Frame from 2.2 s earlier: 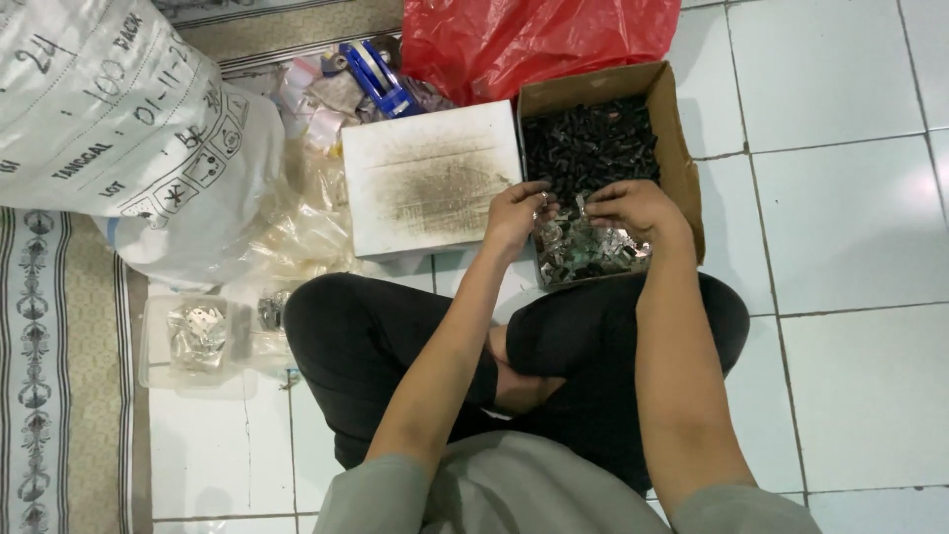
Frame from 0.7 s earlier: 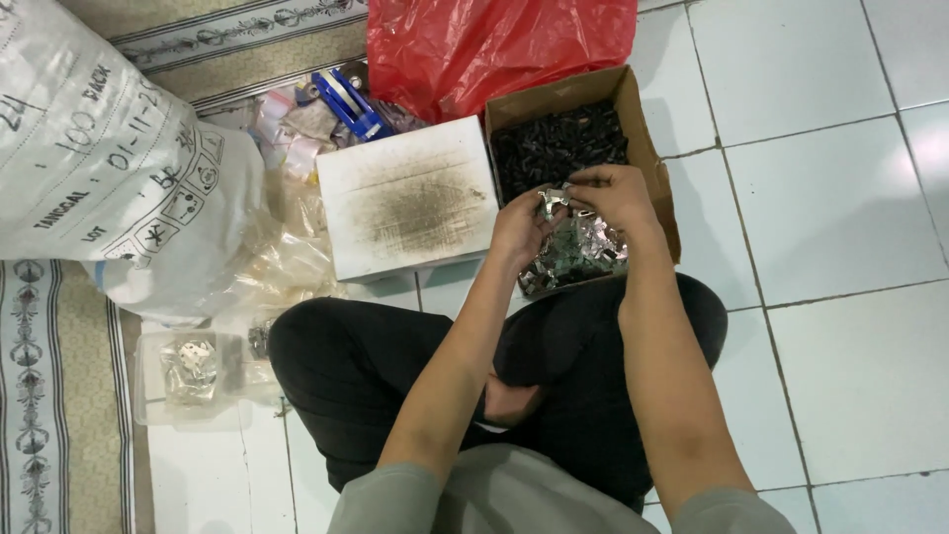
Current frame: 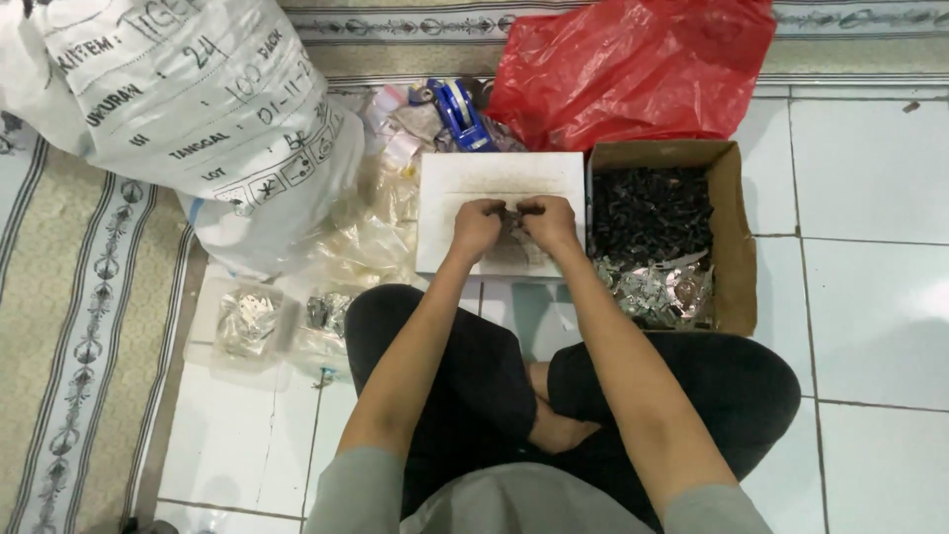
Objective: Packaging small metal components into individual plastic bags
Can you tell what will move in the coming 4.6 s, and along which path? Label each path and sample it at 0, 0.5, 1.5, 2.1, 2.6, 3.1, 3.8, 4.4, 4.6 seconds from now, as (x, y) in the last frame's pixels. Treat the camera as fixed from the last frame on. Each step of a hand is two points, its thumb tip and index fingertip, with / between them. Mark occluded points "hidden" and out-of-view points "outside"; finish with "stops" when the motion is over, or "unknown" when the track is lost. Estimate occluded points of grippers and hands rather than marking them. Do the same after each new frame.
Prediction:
bunch of small silver metal plates: hidden hidden hidden (659, 266) (655, 264) (645, 252) (633, 251) (522, 214) (528, 218)
left hand: (496, 219)/(502, 203) (482, 214)/(490, 194) (534, 239)/(547, 234) (646, 255)/(651, 250) (647, 263)/(642, 250) (641, 252)/(645, 238) (624, 244)/(623, 237) (518, 213)/(524, 206) (515, 207)/(522, 197)
right hand: (526, 217)/(521, 204) (618, 226)/(613, 209) (640, 302)/(645, 290) (666, 264)/(664, 259) (671, 264)/(670, 257) (655, 254)/(659, 252) (642, 252)/(648, 242) (530, 212)/(527, 205) (546, 210)/(533, 199)

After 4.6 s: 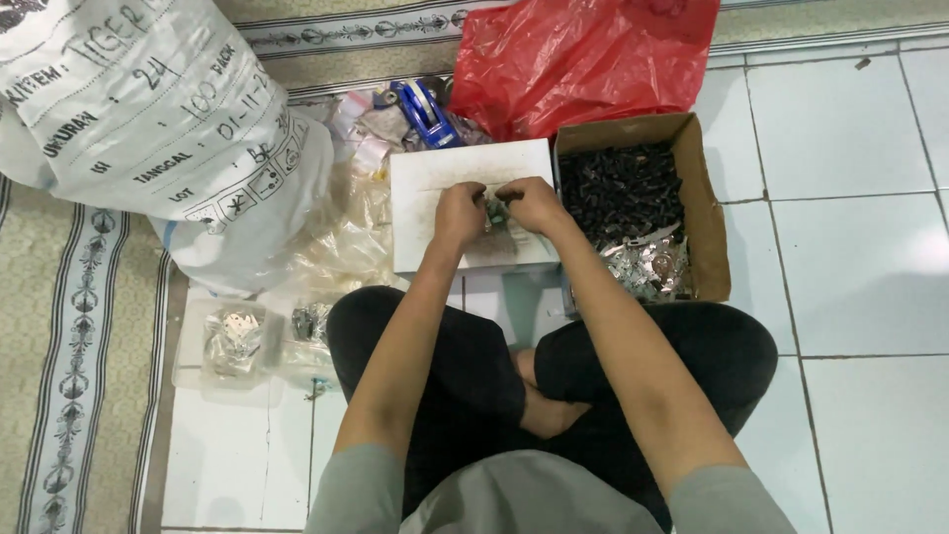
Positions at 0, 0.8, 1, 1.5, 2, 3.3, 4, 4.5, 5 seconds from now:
bunch of small silver metal plates: hidden hidden hidden (623, 243) (625, 239) (518, 211) (480, 207) hidden hidden
left hand: (479, 200)/(486, 190) (597, 249)/(607, 242) (603, 236)/(609, 232) (609, 244)/(614, 238) (613, 237)/(617, 230) (515, 215)/(515, 199) (453, 207)/(457, 191) (462, 228)/(459, 216) (471, 224)/(473, 213)
right hand: (510, 200)/(497, 190) (613, 284)/(617, 259) (622, 279)/(621, 261) (624, 247)/(617, 234) (628, 241)/(624, 224) (522, 212)/(524, 206) (499, 201)/(492, 191) (494, 198)/(489, 185) (508, 191)/(499, 182)

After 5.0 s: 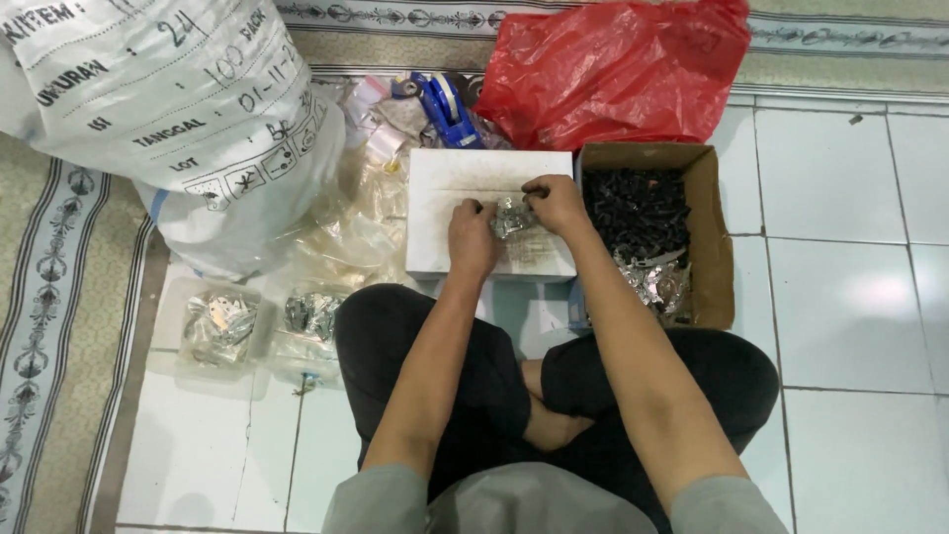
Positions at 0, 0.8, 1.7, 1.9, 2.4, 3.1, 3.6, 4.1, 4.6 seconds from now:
left hand: (492, 227)/(494, 216) (478, 234)/(481, 217) (513, 222)/(512, 215) (518, 220)/(514, 216) (612, 284)/(612, 285) (606, 271)/(601, 277) (582, 249)/(584, 242) (479, 210)/(481, 197) (481, 230)/(483, 224)
right hand: (531, 198)/(522, 188) (586, 204)/(577, 193) (608, 295)/(612, 276) (609, 285)/(611, 271) (644, 271)/(642, 262) (625, 275)/(617, 276) (628, 278)/(622, 284) (632, 270)/(631, 265) (525, 224)/(525, 216)

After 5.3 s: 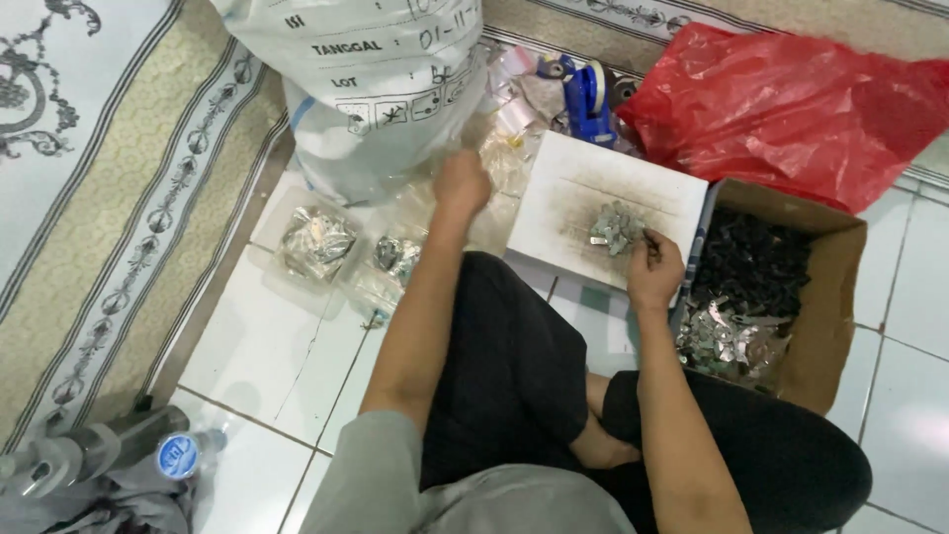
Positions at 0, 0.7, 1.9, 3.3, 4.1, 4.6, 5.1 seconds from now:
small clear plastic bag: hidden hidden (461, 184) (593, 242) (614, 304) (613, 277) (614, 262)
left hand: (479, 176)/(477, 172) (465, 224)/(461, 191) (443, 199)/(440, 184) (585, 245)/(590, 236) (612, 304)/(612, 296) (607, 285)/(615, 266) (629, 277)/(632, 242)
right hand: (642, 240)/(645, 230) (639, 246)/(644, 232) (489, 211)/(488, 209) (600, 224)/(603, 221) (634, 299)/(626, 293) (624, 285)/(624, 275) (638, 254)/(639, 248)

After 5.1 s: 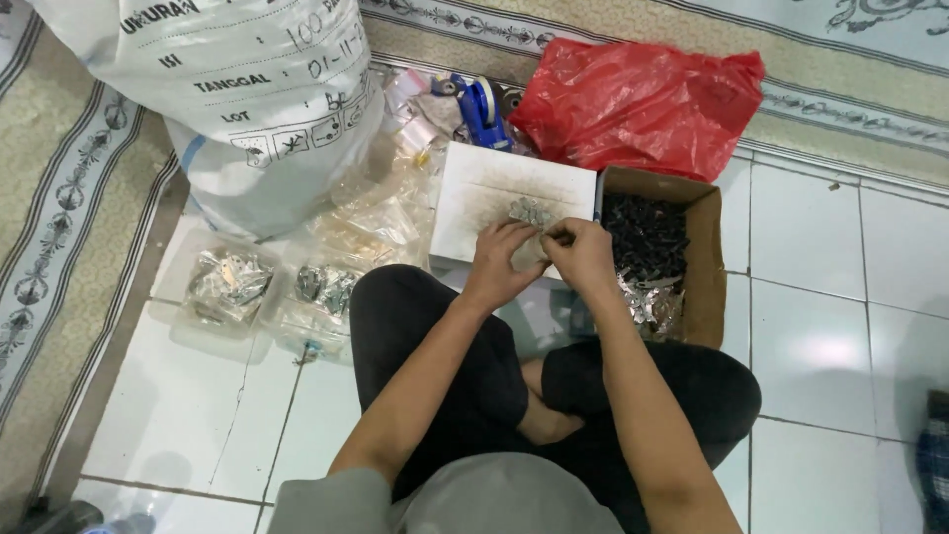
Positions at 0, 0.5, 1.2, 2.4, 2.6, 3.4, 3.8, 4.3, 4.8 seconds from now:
small clear plastic bag: (529, 249) (522, 236) (502, 222) stops
left hand: (544, 261)/(540, 229) (532, 246)/(526, 217) (513, 232)/(494, 192) (518, 240)/(499, 198) (515, 238)/(501, 202) stops
right hand: (548, 239)/(548, 234) (553, 222)/(556, 217) (520, 227)/(524, 212) (511, 218)/(502, 204) (512, 215)/(503, 202) (511, 212)/(506, 200) (507, 225)/(501, 213) (515, 228)/(505, 217) (513, 223)/(516, 211)

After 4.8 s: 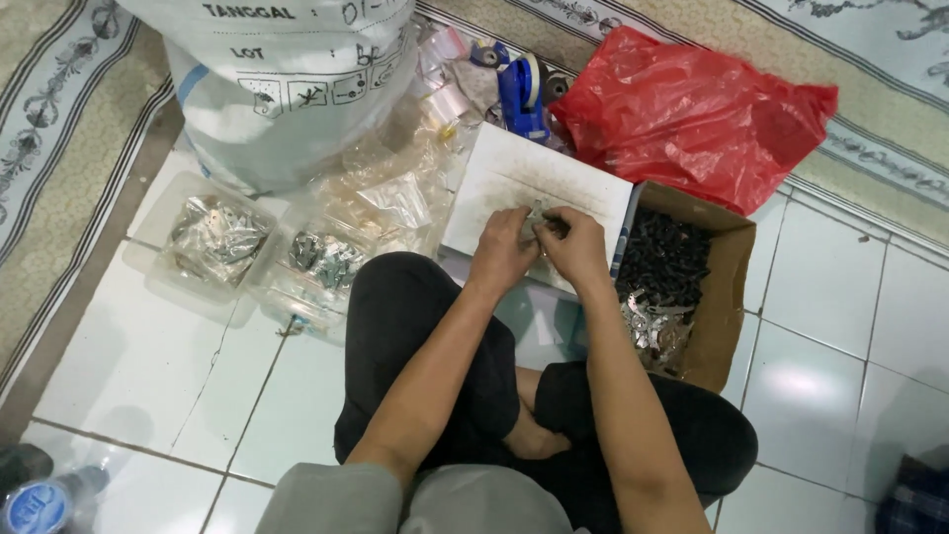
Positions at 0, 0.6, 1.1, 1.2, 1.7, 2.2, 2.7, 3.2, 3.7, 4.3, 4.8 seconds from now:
right hand: (538, 228)/(544, 215) (542, 233)/(564, 193) (535, 228)/(529, 222) (536, 227)/(532, 218) (565, 206)/(567, 194) (538, 207)/(537, 194) (522, 205)/(523, 199) (564, 212)/(557, 192) (551, 240)/(550, 221) (558, 229)/(561, 223) (530, 210)/(534, 203)

